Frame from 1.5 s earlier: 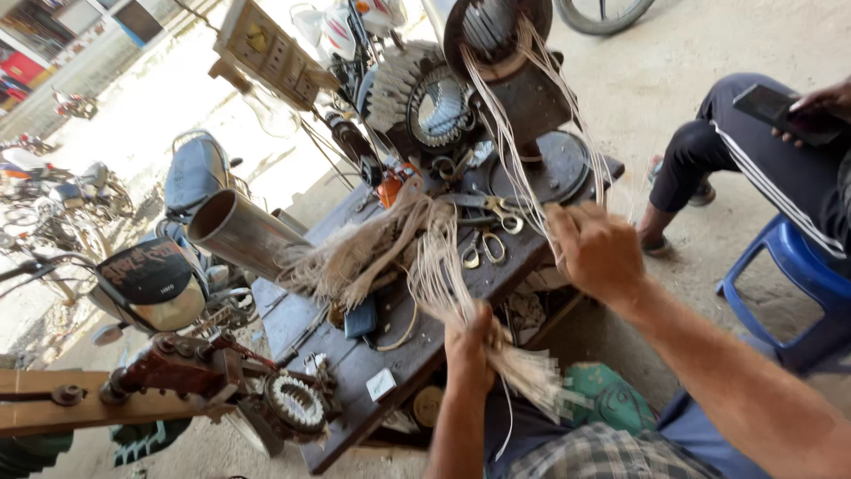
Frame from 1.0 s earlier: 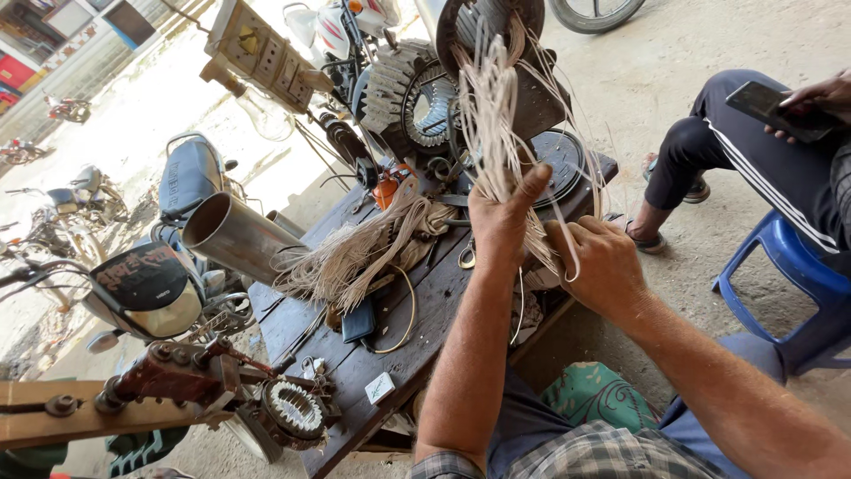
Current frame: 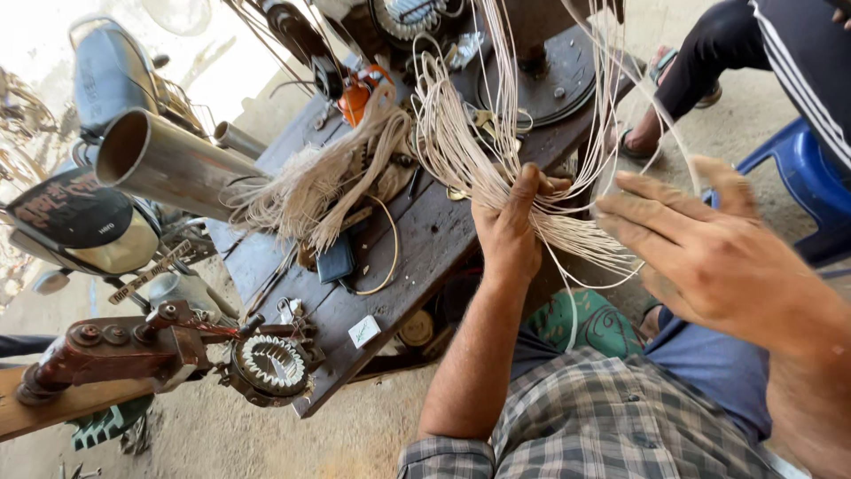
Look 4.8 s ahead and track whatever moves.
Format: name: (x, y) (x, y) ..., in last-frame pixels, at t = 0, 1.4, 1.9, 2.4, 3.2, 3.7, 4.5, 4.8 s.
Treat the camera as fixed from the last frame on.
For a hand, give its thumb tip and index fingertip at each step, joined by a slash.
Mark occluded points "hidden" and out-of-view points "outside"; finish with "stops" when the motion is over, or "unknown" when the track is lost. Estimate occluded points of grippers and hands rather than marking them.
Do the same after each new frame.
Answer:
large bundle of white wire: (489, 184) (502, 191) (494, 213) (436, 204) (552, 208) (583, 210) (585, 172) (529, 162)
loose white wire strands: (612, 126) (610, 80) (629, 122) (707, 252) (710, 311) hidden hidden hidden
left hand: (529, 172)/(529, 174) (538, 188)/(543, 184) (532, 216)/(528, 213) (474, 212)/(470, 210) (552, 248)/(589, 184) (643, 274)/(614, 185) (584, 213)/(576, 187) (559, 195)/(560, 194)
right hand: (634, 273)/(607, 219) (593, 199)/(579, 182) (574, 227)/(591, 224) (692, 416)/(716, 381) (704, 324)/(705, 292) (710, 196)/(656, 212) (543, 191)/(608, 75) (509, 165)/(509, 70)

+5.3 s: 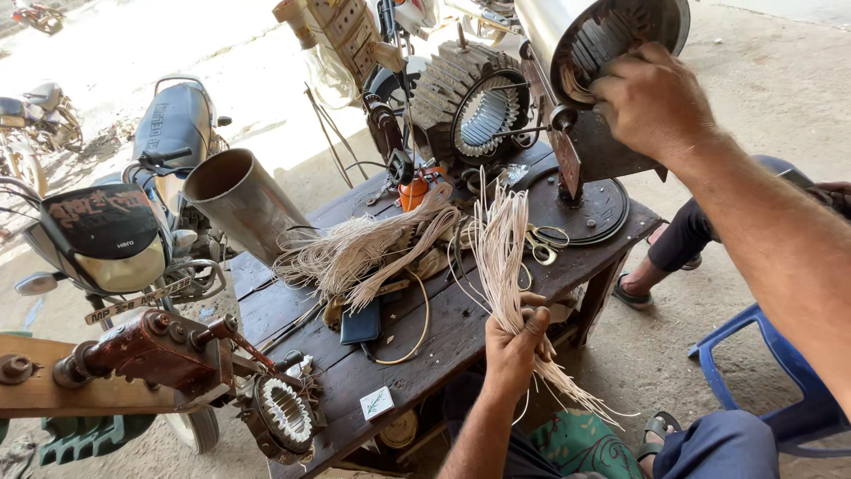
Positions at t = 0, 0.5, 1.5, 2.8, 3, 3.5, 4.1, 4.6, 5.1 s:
large bundle of white wire: (507, 293) (506, 303) (512, 315) (534, 304) (493, 300) (497, 309) (508, 320) stops
left hand: (543, 310)/(545, 303) (543, 318)/(544, 313) (554, 337)/(552, 331) (559, 341)/(548, 313) (524, 328)/(522, 317) (530, 335)/(527, 326) (545, 350)/(537, 339) (536, 348)/(531, 343) (542, 353)/(538, 346)
right hand: (600, 100)/(607, 88) (606, 86)/(604, 93) (560, 96)/(567, 103) (638, 268)/(618, 258) (601, 110)/(607, 94) (594, 86)/(592, 88) (566, 100)/(572, 90) (565, 83)/(580, 81) (554, 78)/(565, 82)

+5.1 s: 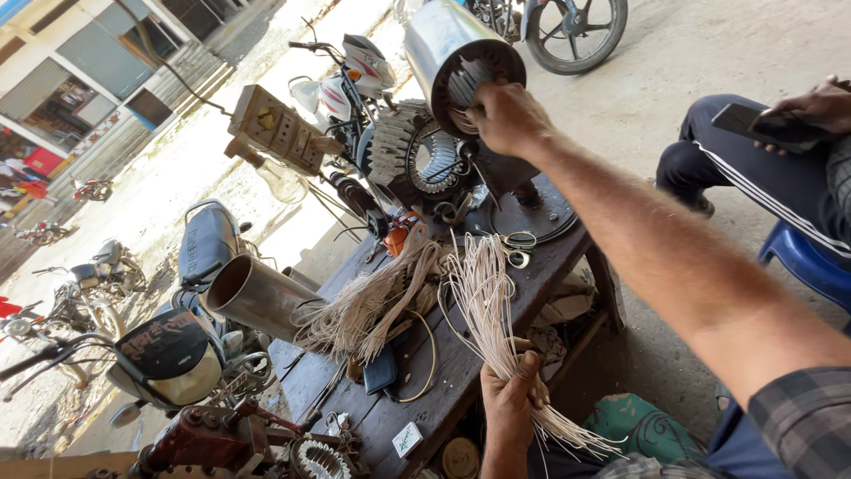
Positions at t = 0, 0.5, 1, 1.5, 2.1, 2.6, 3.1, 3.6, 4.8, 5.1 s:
large bundle of white wire: (495, 335) (493, 349) (491, 337) (567, 316) (515, 330) (517, 332) (504, 334) (479, 331) (478, 340) (482, 340)
loose white wire strands: (481, 117) (509, 155) (593, 303) (607, 353) hidden hidden hidden hidden hidden hidden
loose white wire strands: hidden hidden hidden hidden hidden hidden (499, 118) (571, 323) hidden hidden
left hand: (531, 352)/(530, 346) (531, 371)/(528, 361) (526, 355)/(527, 363) (584, 370)/(598, 345) (546, 351)/(541, 339) (551, 352)/(545, 341) (533, 356)/(538, 352) (517, 351)/(521, 354) (511, 352)/(509, 343) (517, 354)/(513, 346)
right hand: (467, 113)/(480, 112) (506, 164)/(513, 166) (604, 354)/(609, 348) (635, 368)/(633, 356) (512, 132)/(506, 116) (512, 124)/(510, 118) (497, 135)/(517, 127) (576, 373)/(588, 369) (517, 113)/(517, 114) (498, 128)/(511, 118)

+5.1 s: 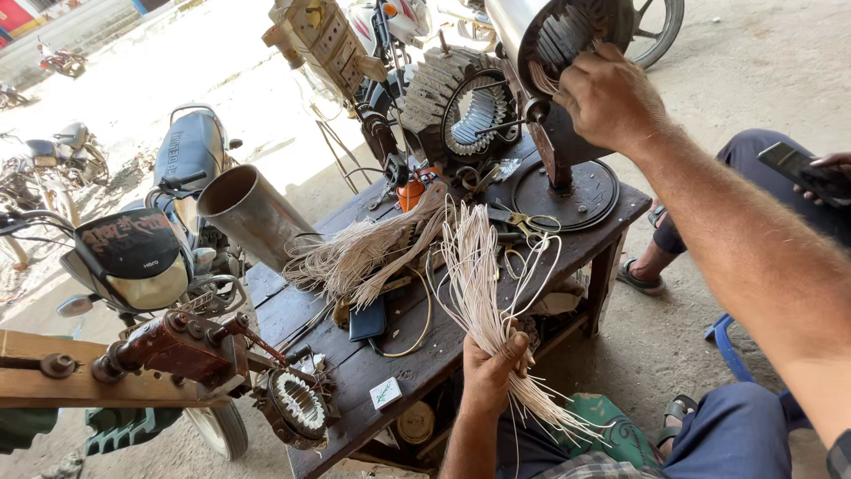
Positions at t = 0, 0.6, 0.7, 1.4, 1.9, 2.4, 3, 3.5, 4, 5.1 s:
large bundle of white wire: (488, 313) (478, 302) (493, 291) (456, 284) (548, 296) (481, 308) (483, 318) (482, 322) (556, 296) (499, 324)
loose white wire strands: hidden (628, 252) (652, 307) (622, 346) (600, 276) hidden hidden hidden hidden hidden
loose white wire strands: hidden hidden hidden hidden hidden hidden (567, 82) (600, 240) (630, 381) hidden
left hand: (522, 334)/(517, 326) (518, 323)/(516, 327) (533, 320)/(536, 311) (494, 309)/(497, 293) (570, 335)/(569, 337) (504, 321)/(508, 333) (513, 334)/(513, 345) (512, 342)/(513, 355) (579, 345)/(585, 311) (529, 348)/(520, 335)
right hand: (557, 99)/(573, 91) (639, 313)/(651, 314) (678, 367)/(689, 359) (671, 409)/(685, 394) (613, 295)/(608, 275) (581, 93)/(572, 77) (559, 98)/(567, 95) (597, 292)/(605, 293) (662, 427)/(671, 416) (580, 90)/(586, 93)

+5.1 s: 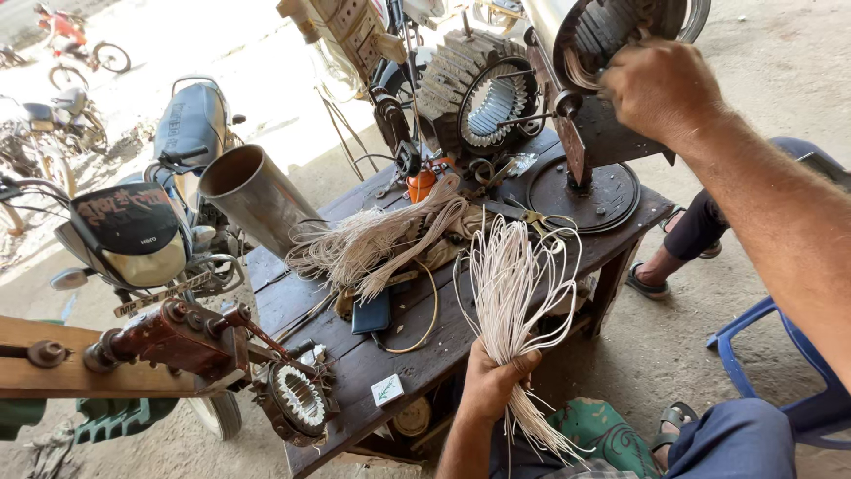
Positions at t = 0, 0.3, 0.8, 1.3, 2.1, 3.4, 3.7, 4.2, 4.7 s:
large bundle of white wire: (508, 326) (509, 328) (512, 332) (504, 294) (560, 312) (499, 322) (492, 301) (555, 317) (523, 312)
loose white wire strands: hidden hidden (585, 81) (652, 326) (633, 290) hidden hidden hidden hidden
loose white wire strands: hidden hidden hidden hidden hidden (595, 168) (610, 340) (628, 362) hidden
left hand: (538, 353)/(529, 338) (544, 355)/(532, 347) (537, 356)/(531, 355) (533, 329)/(536, 317) (585, 354)/(582, 341) (530, 348)/(524, 346) (526, 326)/(524, 329) (574, 369)/(599, 329) (553, 340)/(548, 327)
right hand: (608, 86)/(615, 89) (595, 94)/(606, 83) (573, 113)/(585, 114) (642, 391)/(663, 389) (663, 288)/(659, 283) (573, 225)/(585, 237) (604, 409)/(617, 405) (661, 397)/(674, 387) (628, 230)/(621, 201)

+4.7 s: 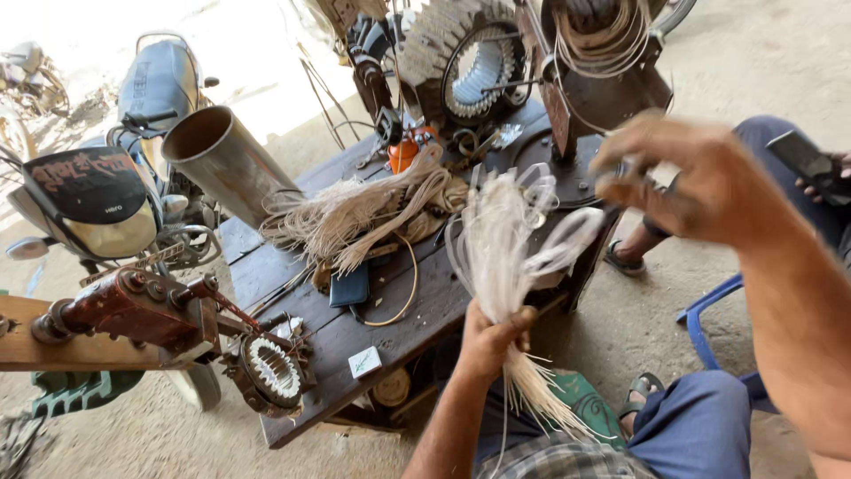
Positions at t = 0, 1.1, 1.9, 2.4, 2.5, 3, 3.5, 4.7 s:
large bundle of white wire: (503, 286) (485, 298) (526, 276) (528, 285) (497, 278) (469, 287) (478, 299) (503, 272)
loose white wire strands: hidden (610, 135) (645, 350) (575, 233) hidden hidden hidden hidden
loose white wire strands: hidden hidden hidden hidden hidden hidden (578, 41) (712, 373)
left hand: (531, 314)/(526, 301) (514, 318)/(505, 310) (552, 314)/(571, 284) (552, 322)/(546, 299) (532, 306)/(524, 291) (502, 304)/(491, 297) (511, 319)/(499, 307) (541, 312)/(535, 283)
right hand: (609, 203)/(603, 173) (599, 194)/(627, 199) (699, 388)/(707, 371) (569, 272)/(568, 252) (581, 233)/(572, 209) (607, 41)/(602, 35) (578, 56)/(593, 60) (730, 432)/(751, 420)

